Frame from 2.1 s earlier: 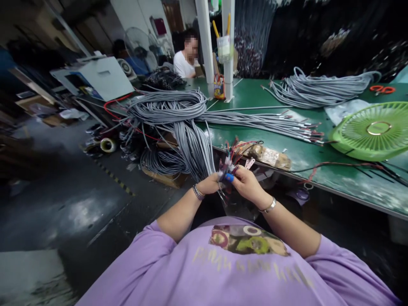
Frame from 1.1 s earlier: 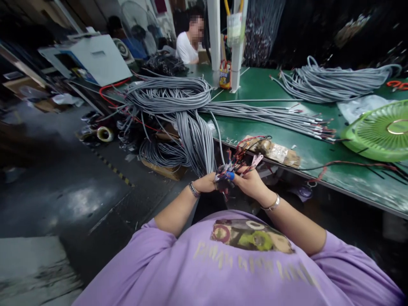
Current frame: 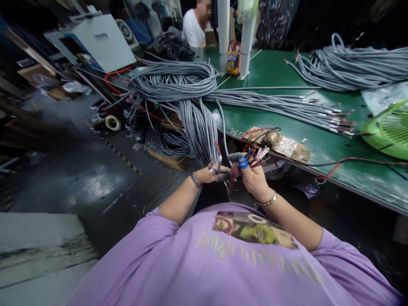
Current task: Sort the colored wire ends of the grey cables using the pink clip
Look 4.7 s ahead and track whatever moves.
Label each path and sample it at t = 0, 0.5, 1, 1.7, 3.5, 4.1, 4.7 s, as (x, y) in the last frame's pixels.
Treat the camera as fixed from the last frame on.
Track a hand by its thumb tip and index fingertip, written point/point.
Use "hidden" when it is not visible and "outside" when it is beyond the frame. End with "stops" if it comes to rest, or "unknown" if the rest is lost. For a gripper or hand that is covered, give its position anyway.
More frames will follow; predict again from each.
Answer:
bundle of grey cables with colored wire ends: (218, 167) (222, 170) (212, 171) (224, 169) (238, 176) (213, 176) (229, 167)
left hand: (229, 181)/(234, 181) (231, 183)/(236, 181) (219, 183)/(225, 180) (226, 181)/(229, 181) (247, 195)/(245, 185) (228, 192)/(228, 189) (244, 181)/(234, 183)
right hand: (241, 160)/(239, 171) (232, 163)/(230, 158) (242, 156)/(231, 166) (220, 178)/(220, 174) (234, 187)/(237, 183) (225, 194)/(216, 174) (237, 174)/(236, 170)

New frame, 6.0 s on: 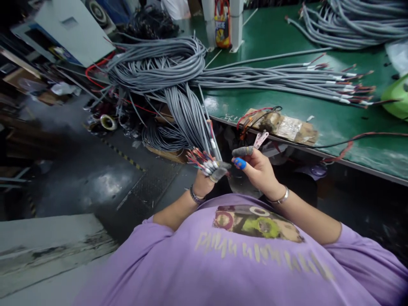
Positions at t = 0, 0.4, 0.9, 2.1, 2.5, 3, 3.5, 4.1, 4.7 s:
bundle of grey cables with colored wire ends: (209, 165) (217, 162) (192, 156) (225, 158) (233, 160) (235, 155) (224, 150) (230, 151) (225, 151)
left hand: (227, 172)/(227, 168) (235, 172)/(232, 164) (212, 169)/(210, 161) (244, 165)/(237, 173) (248, 171)/(240, 176) (253, 164)/(246, 170) (244, 153)/(239, 160) (250, 160)/(242, 163) (245, 156)/(239, 161)
right hand: (234, 161)/(234, 156) (224, 175)/(222, 162) (244, 164)/(237, 161) (244, 165)/(242, 163) (242, 161)/(242, 164) (248, 154)/(251, 159) (245, 161)/(248, 165) (248, 155)/(247, 156) (247, 154)/(248, 159)

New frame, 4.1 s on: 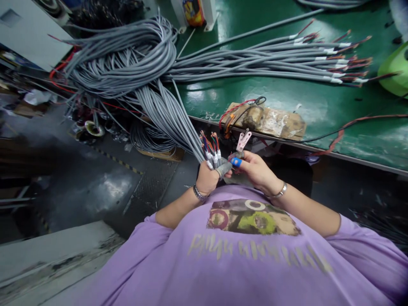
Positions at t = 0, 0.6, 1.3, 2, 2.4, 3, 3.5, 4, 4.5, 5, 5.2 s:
bundle of grey cables with colored wire ends: (213, 157) (207, 158) (211, 158) (213, 158) (216, 159) (212, 159) (211, 158) (209, 157) (211, 157) (220, 146) (222, 145)
right hand: (231, 161)/(231, 159) (229, 161)/(233, 162) (229, 163)/(230, 160) (238, 160)/(235, 157) (230, 162)/(234, 162) (233, 166)/(234, 163) (232, 163)/(237, 163) (239, 158)/(242, 162) (245, 147)/(248, 152) (251, 129)/(239, 142) (252, 126)/(240, 140)

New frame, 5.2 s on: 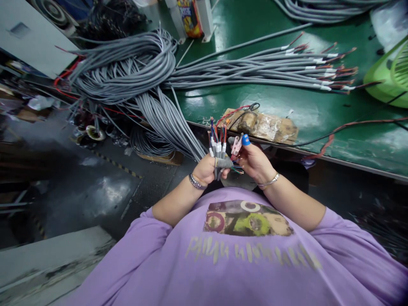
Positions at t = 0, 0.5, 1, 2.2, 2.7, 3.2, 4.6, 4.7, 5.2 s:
bundle of grey cables with colored wire ends: (217, 149) (218, 151) (215, 152) (211, 156) (213, 154) (207, 159) (208, 156) stops
left hand: (233, 163)/(228, 165) (234, 165)/(228, 168) (235, 163)/(229, 168) (231, 164)/(226, 171) (234, 159)/(229, 167) (228, 163)/(225, 168) (230, 158)/(227, 163) stops

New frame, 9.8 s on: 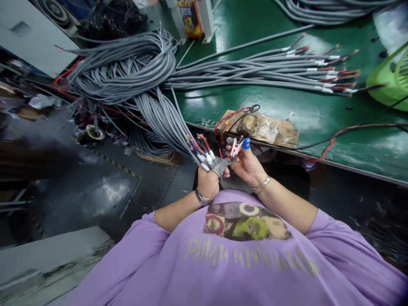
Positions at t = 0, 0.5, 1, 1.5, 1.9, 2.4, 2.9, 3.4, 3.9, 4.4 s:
bundle of grey cables with colored wire ends: (207, 159) (206, 165) (221, 169) (216, 164) (204, 163) (213, 166) (214, 165) (203, 162) (203, 163) (205, 165)
left hand: (227, 160)/(224, 166) (224, 166)/(223, 173) (239, 179)/(231, 182) (233, 173)/(230, 178) (224, 166)/(223, 172) (231, 174)/(228, 178) (231, 171)/(228, 177) (222, 165)/(221, 171) (223, 165)/(221, 171) (223, 167)/(221, 175)
right hand: (244, 135)/(234, 146) (250, 147)/(231, 161) (230, 168)/(232, 171) (228, 167)/(232, 168) (228, 164)/(232, 167) (222, 166)/(227, 167) (221, 161)/(227, 162) (236, 159)/(230, 164) (224, 165)/(228, 166) (228, 166)/(227, 162)

